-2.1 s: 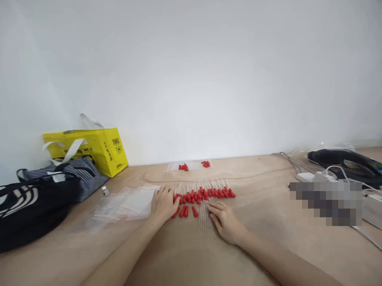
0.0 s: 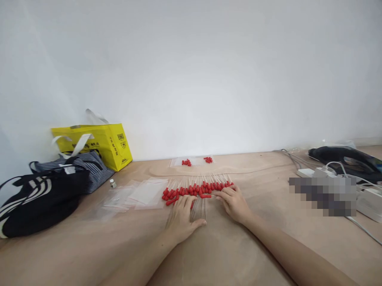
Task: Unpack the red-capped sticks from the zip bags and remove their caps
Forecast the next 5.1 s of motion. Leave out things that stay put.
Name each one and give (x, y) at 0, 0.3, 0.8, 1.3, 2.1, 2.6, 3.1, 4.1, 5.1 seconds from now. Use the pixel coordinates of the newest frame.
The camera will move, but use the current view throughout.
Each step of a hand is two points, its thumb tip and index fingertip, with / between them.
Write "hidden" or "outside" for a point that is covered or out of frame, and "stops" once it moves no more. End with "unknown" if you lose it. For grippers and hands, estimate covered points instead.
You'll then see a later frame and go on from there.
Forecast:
red cap: (205, 196) (200, 208) (200, 217) (185, 208) (170, 202) hidden hidden hidden hidden
clear glass stick: (218, 197) (210, 206) (208, 216) (220, 205) (205, 199) hidden hidden hidden hidden
red cap: hidden hidden hidden hidden hidden hidden hidden (190, 203) (196, 219)
clear glass stick: hidden hidden hidden hidden hidden hidden hidden (203, 196) (203, 218)
left hand: (205, 223)/(198, 201) (202, 213)/(201, 201) (196, 215)/(196, 222) (185, 208)/(188, 207) (173, 203)/(170, 202) (181, 208)/(179, 209) (194, 194)/(193, 189) (188, 209)/(191, 205) (195, 218)/(196, 221)
right hand: (218, 197)/(213, 197) (213, 205)/(210, 207) (215, 215)/(212, 219) (223, 206)/(224, 212) (209, 200)/(204, 203) (189, 230)/(197, 200) (203, 236)/(204, 200) (212, 203)/(211, 188) (209, 215)/(205, 219)

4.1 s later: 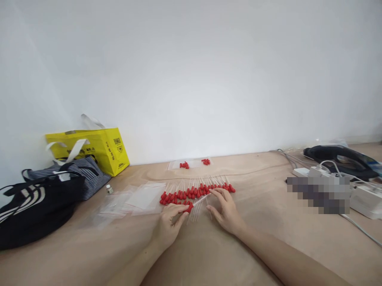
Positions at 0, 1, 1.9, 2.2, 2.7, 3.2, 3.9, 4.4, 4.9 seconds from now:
red cap: (189, 207) (194, 223) (182, 208) (184, 209) (174, 211) (173, 210) (174, 214) hidden hidden
clear glass stick: (201, 199) (202, 222) (210, 200) (206, 204) (206, 206) hidden hidden hidden hidden
red cap: hidden hidden hidden hidden hidden (197, 195) (199, 211) (198, 221) (198, 226)
clear glass stick: hidden hidden hidden hidden hidden hidden (205, 212) (205, 221) (205, 225)
left hand: (186, 213)/(189, 209) (194, 222)/(195, 224) (189, 210)/(189, 222) (189, 210)/(190, 219) (177, 212)/(179, 206) (173, 211)/(178, 207) (203, 201)/(204, 211) (195, 223)/(197, 226) (192, 226)/(196, 231)
right hand: (211, 206)/(209, 191) (207, 218)/(204, 223) (217, 205)/(208, 204) (210, 208)/(205, 208) (212, 206)/(208, 205) (197, 197)/(199, 198) (206, 211)/(202, 208) (207, 220)/(201, 221) (208, 222)/(208, 227)

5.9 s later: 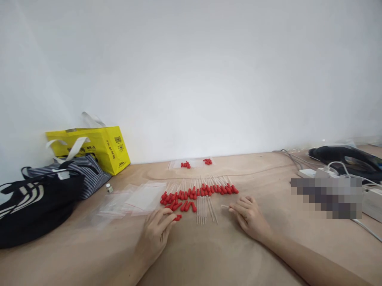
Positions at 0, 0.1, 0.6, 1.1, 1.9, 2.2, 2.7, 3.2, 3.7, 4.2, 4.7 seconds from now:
clear glass stick: (226, 207) (223, 204) (215, 206) (211, 213) hidden hidden hidden hidden hidden hidden hidden
red cap: hidden hidden hidden (163, 200) (165, 191) (196, 218) (196, 224) (196, 224) (163, 200) (155, 208) (161, 211)
clear glass stick: hidden hidden hidden hidden (171, 179) (206, 214) (203, 224) (203, 225) (218, 199) (214, 209) hidden
left hand: (173, 220)/(178, 218) (172, 219)/(177, 214) (172, 217)/(171, 216) (166, 204)/(166, 202) (165, 192)/(163, 196) (194, 219)/(194, 221) (196, 222)/(198, 226) (190, 224)/(194, 230) (167, 201)/(168, 197) (160, 202)/(157, 209) (164, 197)/(158, 204)
right hand: (230, 209)/(227, 212) (231, 207)/(224, 206) (221, 206)/(213, 205) (212, 205)/(210, 203) (218, 202)/(213, 196) (209, 218)/(202, 206) (207, 222)/(206, 225) (210, 222)/(209, 226) (223, 202)/(214, 197) (216, 204)/(213, 209) (218, 202)/(215, 205)

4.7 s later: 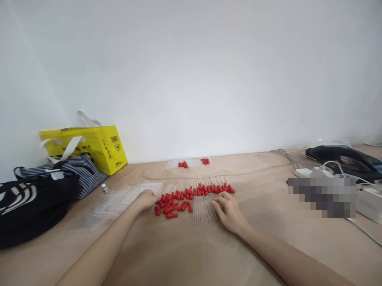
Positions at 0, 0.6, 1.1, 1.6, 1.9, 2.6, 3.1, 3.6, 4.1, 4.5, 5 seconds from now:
red cap: hidden (186, 209) (198, 220) (197, 224) (197, 225) (164, 196) (154, 207) hidden hidden hidden hidden
clear glass stick: hidden (201, 208) (204, 219) (204, 224) (204, 224) (216, 197) (214, 206) hidden hidden hidden hidden
red cap: hidden hidden hidden hidden hidden hidden hidden (163, 200) (168, 194) (194, 216) (198, 215)
clear glass stick: hidden hidden hidden hidden hidden hidden hidden hidden (175, 182) (203, 213) (204, 214)
left hand: (161, 197)/(155, 204) (187, 210)/(185, 214) (199, 221)/(202, 214) (195, 223)/(195, 225) (192, 222)/(195, 226) (164, 198)/(168, 192) (155, 199)/(152, 206) (166, 194)/(161, 200) (167, 195)/(165, 200) (193, 216)/(192, 216) (198, 215)/(201, 214)
right hand: (215, 202)/(212, 205) (214, 210)/(206, 202) (210, 217)/(202, 218) (209, 222)/(204, 225) (209, 221)/(205, 224) (220, 202)/(213, 203) (217, 206)/(211, 206) (219, 201)/(212, 201) (217, 201)/(213, 196) (207, 215)/(201, 210) (207, 215)/(202, 215)

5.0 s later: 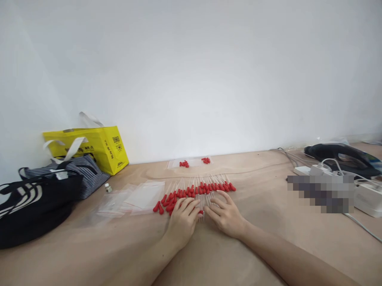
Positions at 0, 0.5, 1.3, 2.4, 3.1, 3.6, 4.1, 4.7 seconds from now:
red cap: (201, 212) (198, 218) (158, 196) hidden hidden hidden hidden hidden
clear glass stick: (206, 211) (204, 217) (220, 196) (219, 203) hidden hidden hidden hidden
red cap: hidden hidden hidden hidden (197, 218) (198, 218) (199, 222) (174, 197)
clear glass stick: hidden hidden hidden hidden (205, 217) (204, 217) (205, 221) (225, 197)
left hand: (200, 212)/(203, 211) (197, 216)/(197, 218) (159, 198)/(157, 194) (166, 191)/(161, 196) (198, 219)/(197, 223) (200, 218)/(202, 216) (201, 221)/(201, 223) (172, 199)/(177, 196)
right hand: (210, 212)/(204, 212) (211, 215)/(203, 218) (226, 198)/(218, 197) (223, 198)/(217, 198) (207, 220)/(203, 213) (209, 216)/(202, 214) (210, 219)/(207, 222) (227, 200)/(220, 200)

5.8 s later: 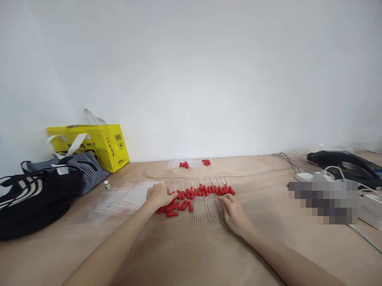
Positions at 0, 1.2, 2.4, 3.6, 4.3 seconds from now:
red cap: (175, 195) (196, 221) (155, 199) hidden hidden
clear glass stick: hidden (202, 221) (222, 200) (220, 210) hidden
left hand: (177, 193)/(169, 198) (196, 220)/(197, 220) (158, 201)/(154, 198) (170, 188)/(167, 191) (190, 220)/(192, 224)
right hand: (225, 204)/(215, 199) (205, 219)/(204, 221) (227, 205)/(217, 199) (221, 203)/(218, 200) (199, 220)/(194, 218)

